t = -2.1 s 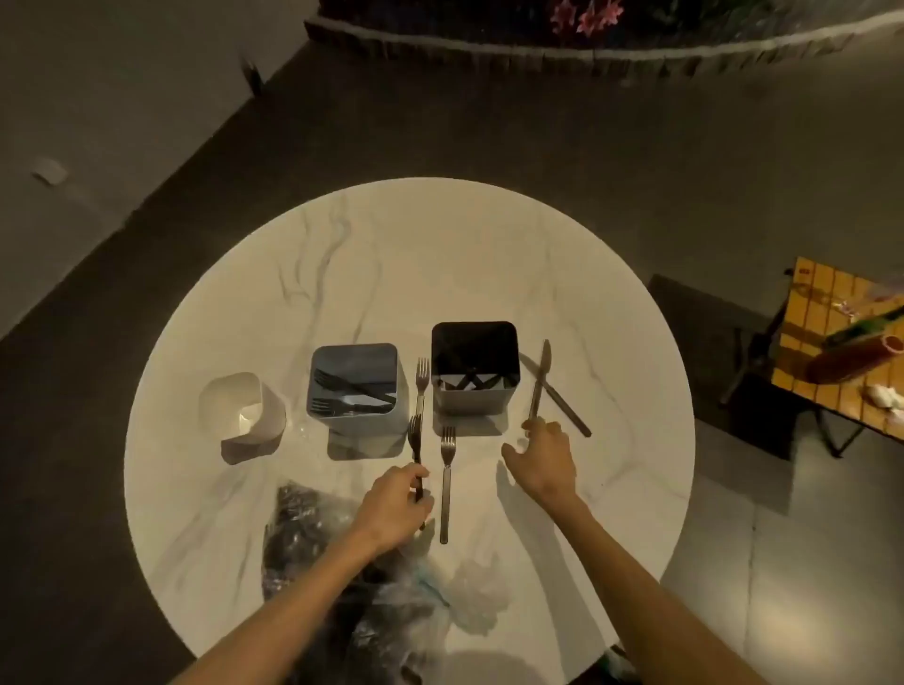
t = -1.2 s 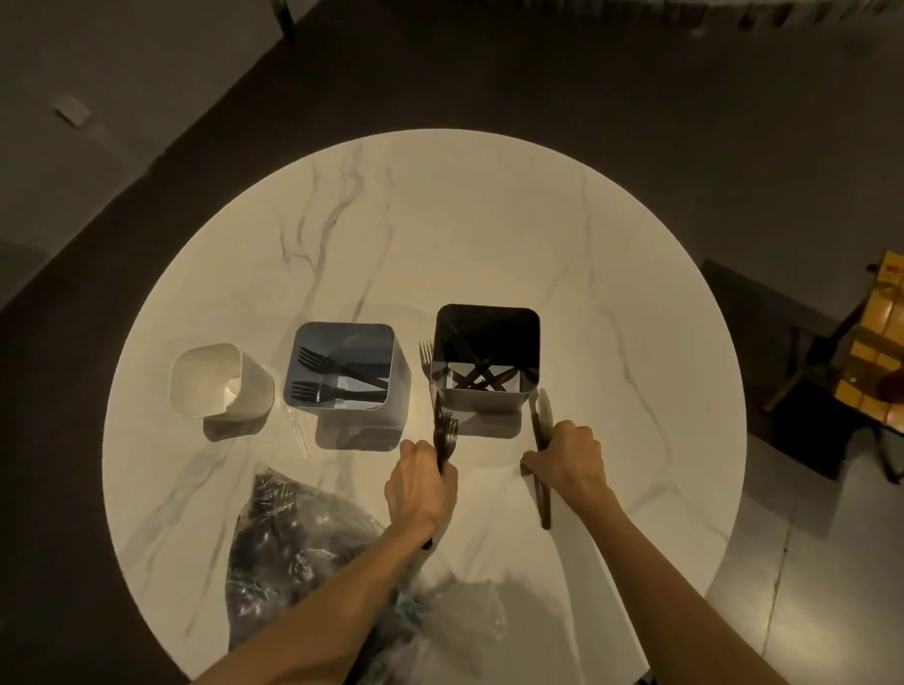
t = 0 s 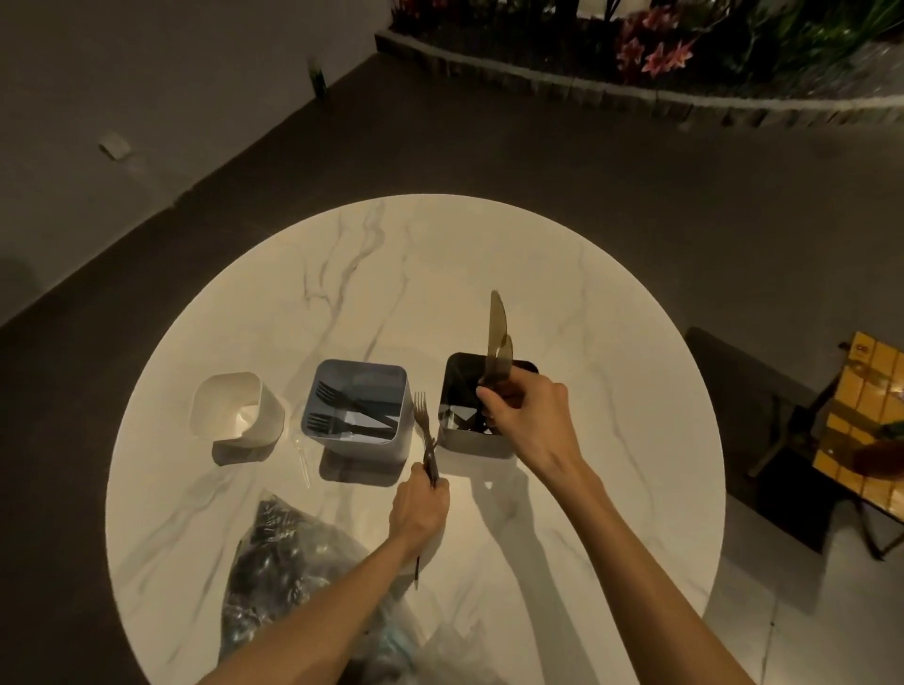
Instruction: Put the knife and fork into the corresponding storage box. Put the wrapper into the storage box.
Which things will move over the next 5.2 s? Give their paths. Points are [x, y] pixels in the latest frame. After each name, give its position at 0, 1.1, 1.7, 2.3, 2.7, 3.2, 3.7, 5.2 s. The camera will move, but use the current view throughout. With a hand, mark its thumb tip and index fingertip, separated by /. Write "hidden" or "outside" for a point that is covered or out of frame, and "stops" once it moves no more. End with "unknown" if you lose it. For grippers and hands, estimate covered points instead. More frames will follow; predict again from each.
bunch of dark plastic forks: [427, 494] [310, 429] [269, 386] [345, 381] [345, 410] [339, 411] stops
small clear plastic utensil: [302, 460] [302, 460] [302, 460] [302, 460] [302, 460] [302, 460] [295, 437] [221, 401]
left hand: [441, 474]/[438, 480] [300, 385]/[343, 412] [255, 333]/[307, 397] [301, 416]/[295, 392] [317, 429]/[310, 410] [247, 475]/[256, 464] [220, 510]/[237, 499] [182, 380]/[185, 381]
right hand: [483, 387]/[480, 383] [317, 380]/[321, 390] [253, 391]/[259, 397] [342, 381]/[346, 371] [330, 433]/[353, 392] [312, 399]/[318, 389] [267, 472]/[282, 443] [203, 392]/[212, 388]

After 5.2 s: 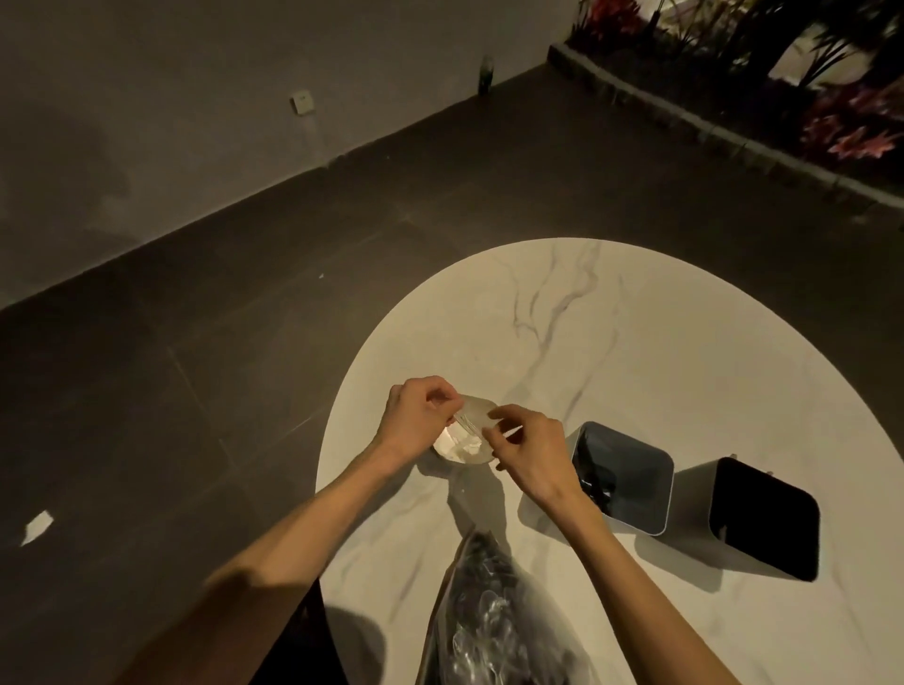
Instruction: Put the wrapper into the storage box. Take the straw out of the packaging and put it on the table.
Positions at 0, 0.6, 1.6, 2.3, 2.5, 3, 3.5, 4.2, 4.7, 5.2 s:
clear plastic bag of cutlery: [497, 628] [497, 628] [497, 628] [497, 628] [497, 628] [497, 628] [497, 628] [497, 628] [497, 628] [500, 608]
left hand: [458, 401]/[460, 402] [460, 443]/[461, 441] [457, 435]/[475, 435] [471, 418]/[487, 420] [469, 423]/[489, 412] [501, 481]/[513, 473] outside [616, 654]/[622, 645] outside outside
right hand: [487, 424]/[485, 419] [505, 442]/[494, 446] [517, 447]/[504, 450] [525, 457]/[513, 458] [525, 458]/[513, 459] [576, 511]/[565, 507] outside outside/[602, 683] outside outside

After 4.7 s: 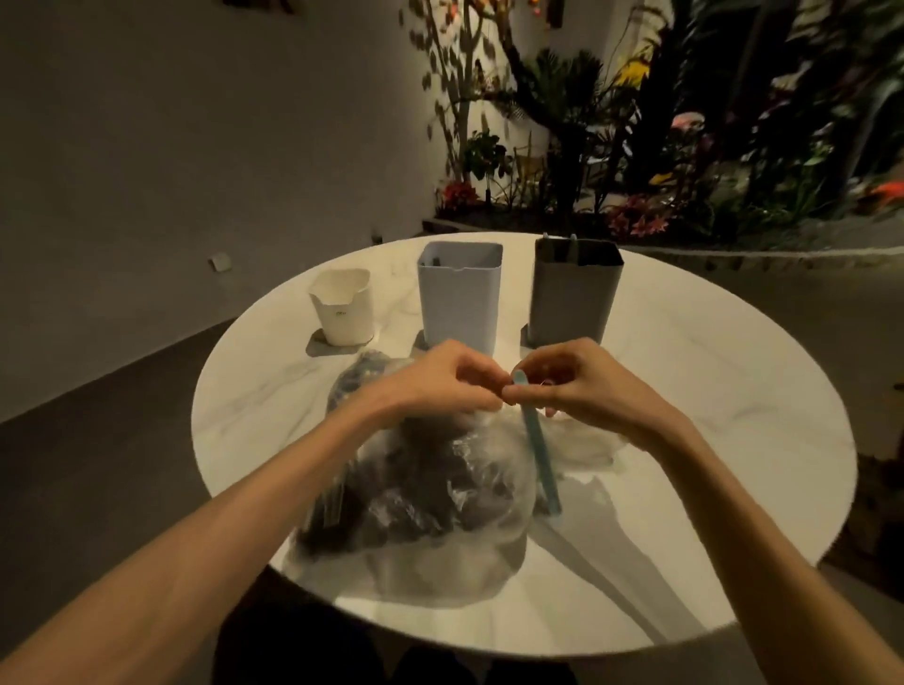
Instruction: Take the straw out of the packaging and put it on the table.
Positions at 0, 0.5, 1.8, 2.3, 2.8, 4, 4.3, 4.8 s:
clear plastic bag of cutlery: [417, 480] [414, 447] [417, 463] [411, 460] [406, 460] [418, 445] [425, 450] [431, 443]
light blue bag clip: [537, 445] [542, 430] [555, 400] [552, 398] [551, 397] [652, 392] [659, 400] [659, 400]
left hand: [503, 397]/[518, 387] [555, 404]/[564, 399] [562, 371]/[572, 364] [554, 375]/[561, 365] [556, 368]/[559, 357] [532, 319]/[531, 341] [542, 330]/[542, 335] [473, 363]/[488, 333]
right hand: [503, 389]/[506, 383] [532, 370]/[533, 360] [561, 347]/[557, 352] [557, 350]/[564, 374] [562, 361]/[555, 364] [673, 352]/[664, 375] [660, 348]/[671, 354] [582, 369]/[584, 386]

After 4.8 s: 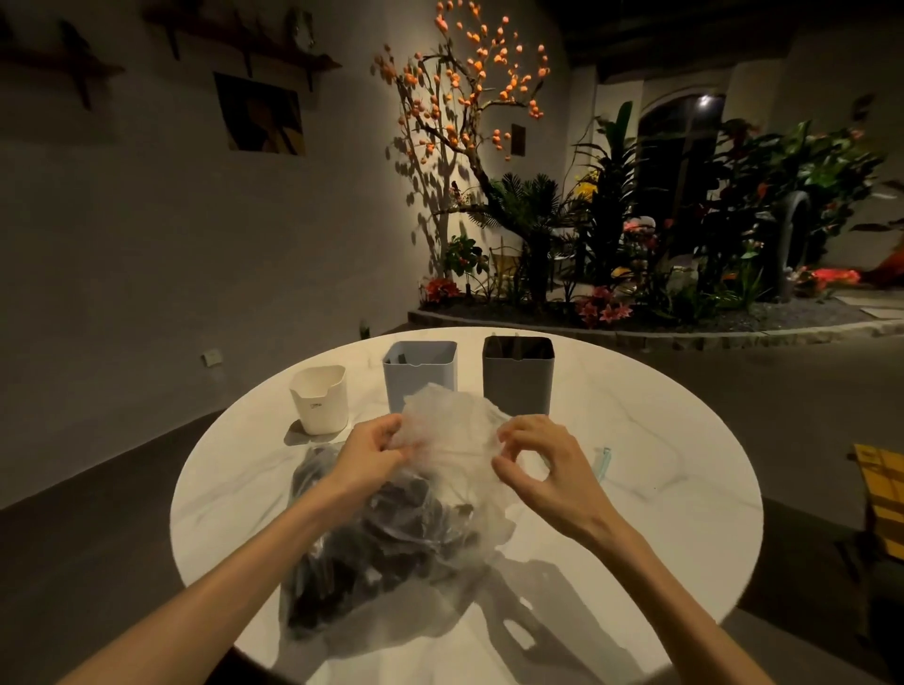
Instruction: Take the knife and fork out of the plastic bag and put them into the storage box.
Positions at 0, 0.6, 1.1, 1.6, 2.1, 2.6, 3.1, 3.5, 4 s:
clear plastic bag of cutlery: [388, 530] [376, 541] [327, 522] [333, 513] [326, 509] [326, 514] [344, 511] [349, 517] [362, 514]
bunch of dark plastic knives: hidden hidden hidden hidden [376, 474] [380, 462] [411, 454] [464, 404] [468, 396]
left hand: [415, 452]/[428, 425] [401, 540]/[403, 455] [321, 522]/[337, 437] [335, 470]/[343, 382] [342, 461]/[343, 377] [351, 447]/[354, 385] [378, 428]/[382, 384] [388, 408]/[393, 386] [451, 460]/[454, 488]
right hand: [492, 452]/[496, 466] [441, 514]/[439, 493] [362, 547]/[378, 473] [369, 487]/[358, 483] [349, 500]/[364, 489] [374, 463]/[375, 445] [421, 458]/[430, 457] [488, 410]/[488, 423] [478, 404]/[466, 427]

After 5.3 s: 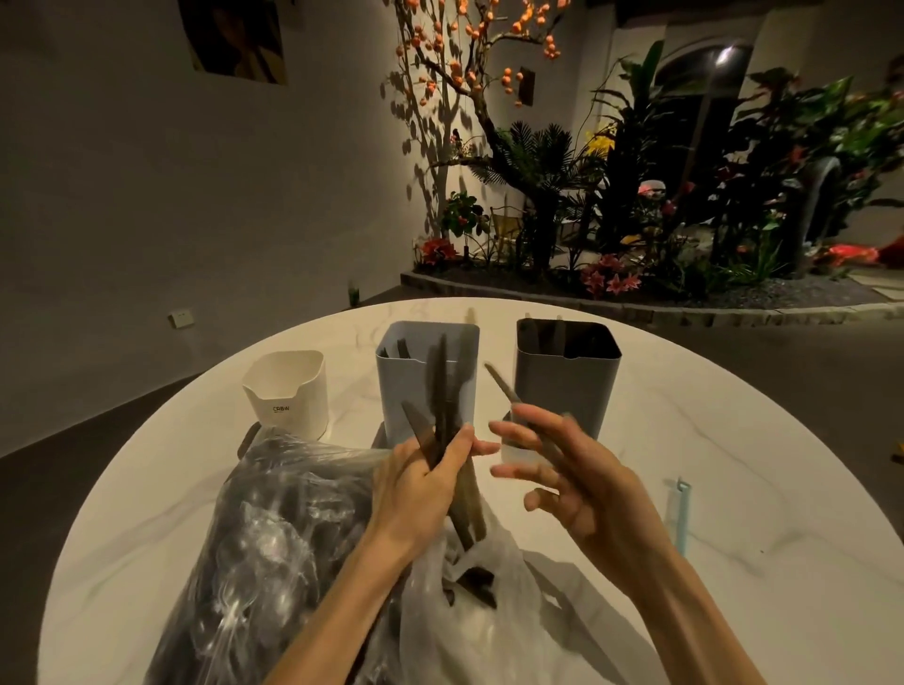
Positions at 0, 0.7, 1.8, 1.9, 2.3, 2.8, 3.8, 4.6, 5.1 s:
clear plastic bag of cutlery: [325, 579] [325, 579] [325, 579] [325, 579] [325, 579] [325, 579] [325, 579] [318, 635] [307, 629]
bunch of dark plastic knives: [452, 445] [483, 459] [534, 432] [542, 430] [546, 444] [523, 454] [546, 334] stops
left hand: [466, 420]/[488, 445] [504, 454]/[511, 461] [560, 460]/[575, 443] [566, 466]/[583, 440] [574, 471]/[577, 444] [485, 538]/[506, 531] [512, 437]/[521, 427] [356, 572]/[419, 464] [331, 541]/[358, 438]
right hand: [553, 419]/[511, 413] [511, 441]/[507, 434] [534, 366]/[519, 371] [541, 358]/[524, 367] [518, 392]/[532, 402] [476, 407]/[498, 447] [523, 286]/[534, 281] [402, 603]/[389, 598] [349, 541]/[357, 520]

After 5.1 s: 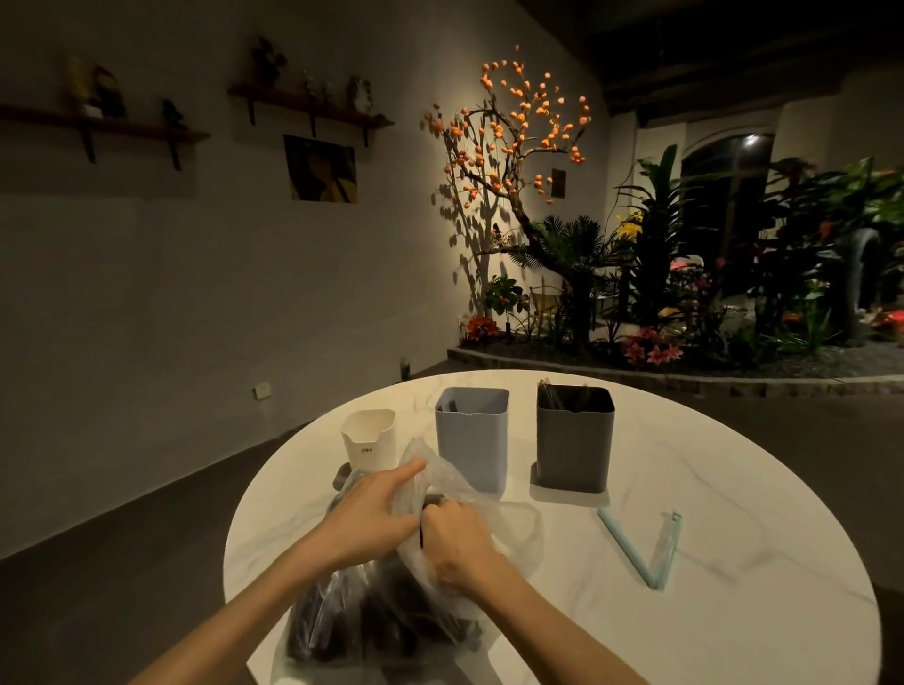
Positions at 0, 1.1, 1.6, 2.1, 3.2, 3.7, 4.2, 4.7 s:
clear plastic bag of cutlery: [393, 579] [387, 577] [385, 584] [389, 579] [406, 557] stops
bunch of dark plastic knives: hidden hidden [436, 517] [451, 490] [501, 467] [497, 471] [467, 452] [488, 450]
small clear plastic fork: hidden hidden hidden hidden hidden hidden [555, 545] [555, 459]
left hand: [410, 516]/[425, 456] [416, 504]/[436, 456] [424, 483]/[425, 457] [411, 497]/[418, 444] [513, 450]/[527, 462] [507, 447]/[517, 452] [485, 438]/[489, 449] [511, 449]/[522, 455]
right hand: [417, 528]/[421, 519] [429, 562]/[425, 528] [421, 561]/[411, 524] [471, 499]/[473, 493] [510, 486]/[501, 494] [524, 480]/[511, 479] [544, 504]/[545, 516] [581, 445]/[565, 454]

